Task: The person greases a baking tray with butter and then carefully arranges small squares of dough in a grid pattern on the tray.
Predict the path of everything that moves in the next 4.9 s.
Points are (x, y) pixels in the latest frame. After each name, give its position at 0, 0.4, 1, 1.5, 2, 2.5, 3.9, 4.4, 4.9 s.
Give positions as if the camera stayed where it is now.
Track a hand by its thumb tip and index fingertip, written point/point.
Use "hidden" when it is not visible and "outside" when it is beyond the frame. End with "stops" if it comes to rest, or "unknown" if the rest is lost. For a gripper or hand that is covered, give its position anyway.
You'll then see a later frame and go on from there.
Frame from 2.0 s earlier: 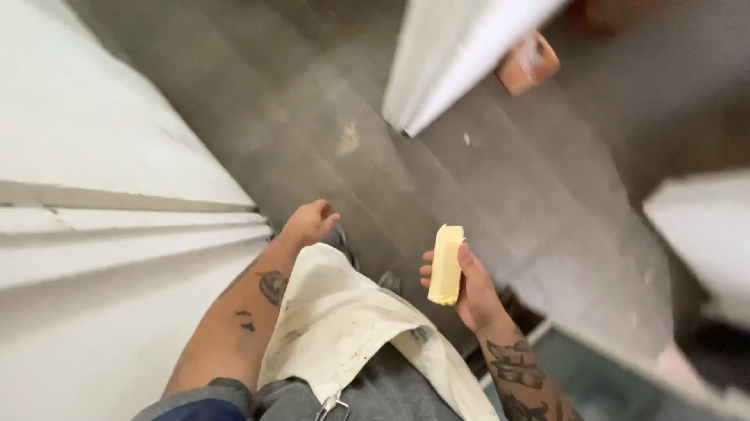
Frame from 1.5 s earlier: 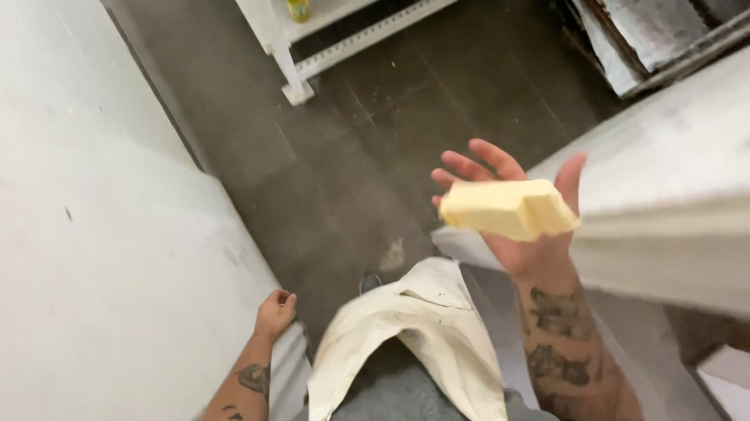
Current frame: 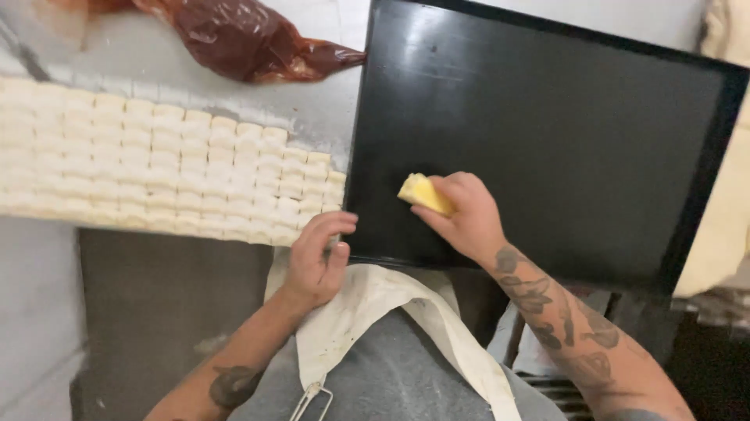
stick of butter: (425, 195) (402, 78) (408, 20) (416, 66) (379, 166) (401, 239) (422, 163) (501, 185) (565, 132)
left hand: (341, 243)/(353, 228) (388, 235)/(361, 193) (404, 254)/(376, 207) (397, 254)/(370, 211) (395, 260)/(363, 210) (402, 251)/(361, 198) unknown
right hand: (418, 209)/(427, 182) (402, 93)/(411, 68) (402, 34)/(426, 29) (406, 78)/(428, 77) (379, 184)/(390, 161) (410, 252)/(406, 230) (439, 175)/(434, 160) (520, 190)/(514, 177) (564, 160)/(574, 145)

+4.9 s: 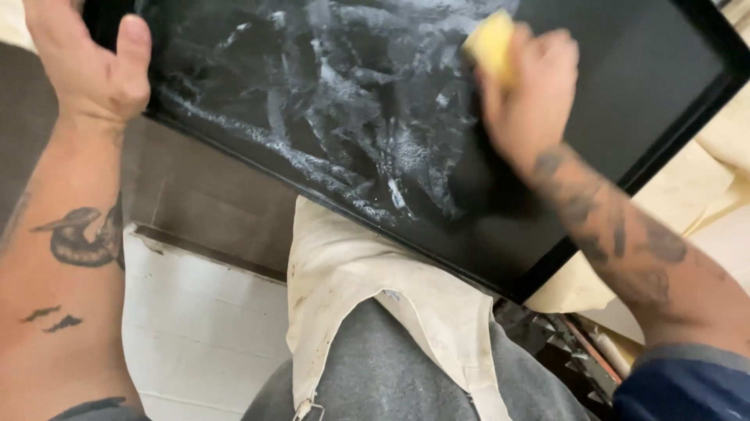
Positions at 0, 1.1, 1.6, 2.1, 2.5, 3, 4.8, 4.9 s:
stick of butter: (493, 46) outside (594, 112) (579, 122) (569, 129) (465, 240) (556, 175) (504, 234)
black baking tray: hidden (440, 47) (435, 62) (427, 55) (426, 46) (418, 38) (397, 32) (395, 19)
right hand: (478, 91)/(497, 72) outside/(566, 9) (548, 112)/(573, 127) unknown

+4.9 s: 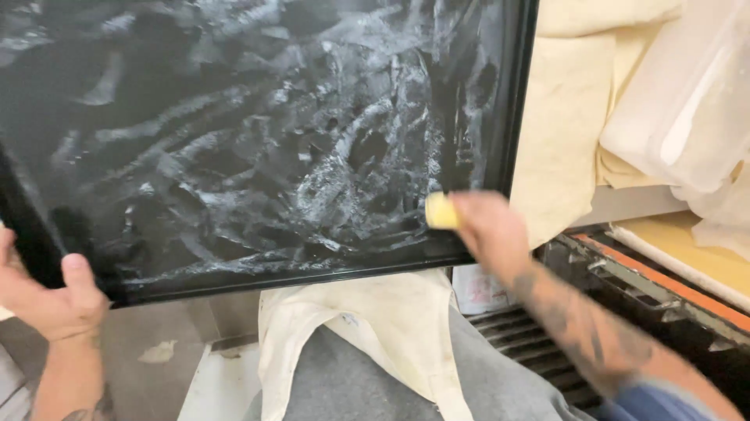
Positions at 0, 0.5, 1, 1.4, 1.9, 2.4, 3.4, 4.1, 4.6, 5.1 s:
stick of butter: (442, 212) (312, 252) (105, 207) (102, 203) (256, 19) (327, 208) hidden hidden hidden hidden
black baking tray: (252, 105) (280, 137) (195, 121) (193, 125) (246, 129) (283, 133) (278, 117) stops
small dough square: hidden hidden hidden hidden hidden hidden hidden hidden (82, 115) outside
left hand: (73, 259)/(8, 236) (57, 276)/outside (12, 335)/outside (12, 330)/outside (42, 313)/outside (67, 286)/outside (145, 366)/(187, 364) (16, 222)/(9, 190) outside outside
right hand: (454, 218)/(448, 200) (322, 256)/(308, 240) (127, 214)/(111, 194) (105, 195)/(96, 171) (234, 38)/(263, 20) (327, 224)/(343, 201) (417, 292)/(415, 289) (43, 230)/(20, 213) (50, 126)/(41, 95) outside

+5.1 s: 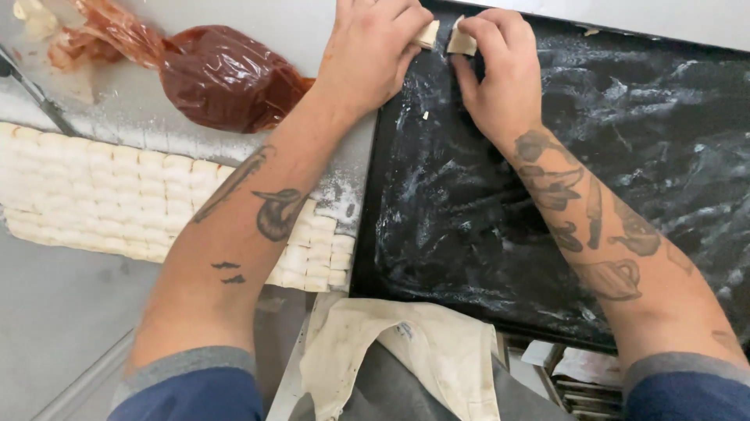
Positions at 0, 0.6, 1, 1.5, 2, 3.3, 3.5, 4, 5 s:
left hand: (413, 41)/(422, 29) (422, 53)/(417, 29) (445, 59)/(469, 59) outside/(358, 0) (415, 79)/(416, 61) (405, 74)/(420, 50) (409, 62)/(412, 63) (325, 243)/(329, 219) (360, 159)/(368, 136)
right hand: (460, 51)/(462, 28) (457, 42)/(465, 33) (464, 56)/(478, 59) (461, 53)/(470, 33) (452, 68)/(457, 39) (450, 79)/(455, 54) (448, 77)/(453, 71) (342, 248)/(348, 239) (407, 181)/(410, 152)

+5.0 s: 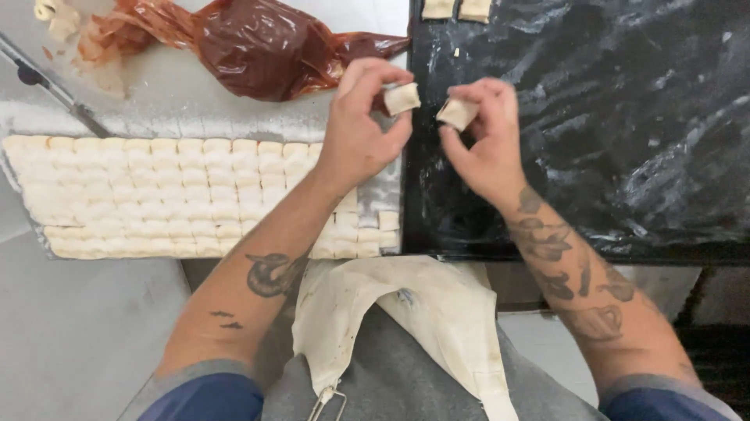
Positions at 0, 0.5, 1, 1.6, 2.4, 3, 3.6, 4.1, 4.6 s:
small dough square: (402, 98) (442, 47) (439, 46) stops
small dough square: (456, 113) (468, 48) stops
small dough square: hidden hidden hidden (393, 162) (433, 82) stops
small dough square: hidden hidden hidden (474, 147) (466, 84) stops
small dough square: hidden hidden hidden hidden (370, 249) (374, 254) (436, 121) (430, 115) (430, 115)
small dough square: hidden hidden hidden (388, 237) (388, 237) (388, 238) (462, 116) stops
left hand: (405, 108)/(412, 81) (436, 50)/(440, 44) (374, 250)/(368, 226) (398, 176)/(398, 146) (431, 116)/(429, 91) (377, 254)/(376, 246) (425, 129)/(435, 114) (325, 115)/(326, 101) (311, 152)/(312, 140)
right hand: (450, 127)/(450, 95) (467, 57)/(474, 48) (388, 229)/(385, 208) (463, 154)/(477, 132) (452, 110)/(464, 86) (388, 243)/(390, 234) (458, 129)/(464, 105) (408, 153)/(410, 140) (350, 177)/(345, 161)

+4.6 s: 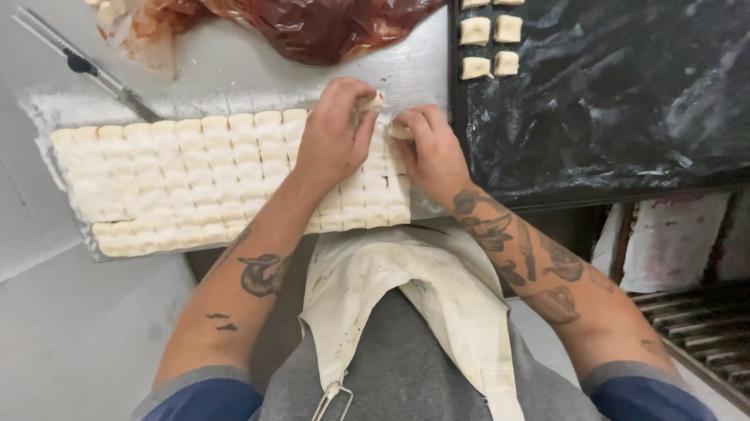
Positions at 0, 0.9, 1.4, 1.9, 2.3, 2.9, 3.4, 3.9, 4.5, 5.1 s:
small dough square: (370, 103) (475, 97) stops
small dough square: (400, 131) (512, 90) stops
small dough square: hidden hidden (376, 137) (473, 131) (479, 128) stops
small dough square: hidden hidden (396, 153) (507, 130) (503, 126) stops
small dough square: hidden hidden hidden hidden hidden (380, 146) (475, 158) stops
small dough square: hidden hidden hidden hidden hidden (402, 160) (500, 155) (506, 152) stops
small dough square: hidden hidden hidden hidden hidden hidden hidden hidden (391, 150) (475, 176)
small dough square: hidden hidden hidden hidden hidden hidden hidden hidden (457, 163) (496, 174)
left hand: (371, 110)/(373, 95) (460, 103)/(460, 86) (371, 145)/(376, 137) (473, 144)/(481, 117) (482, 143)/(485, 135) (376, 152)/(385, 138) (469, 169)/(481, 146) (447, 166)/(449, 148) (390, 162)/(391, 137) (478, 186)/(475, 179)
right hand: (403, 138)/(398, 121) (498, 109)/(506, 94) (399, 160)/(398, 147) (502, 137)/(507, 111) (502, 133)/(504, 130) (404, 170)/(400, 153) (501, 161)/(506, 143) (479, 169)/(484, 156) (457, 170)/(458, 146) (496, 183)/(498, 178)

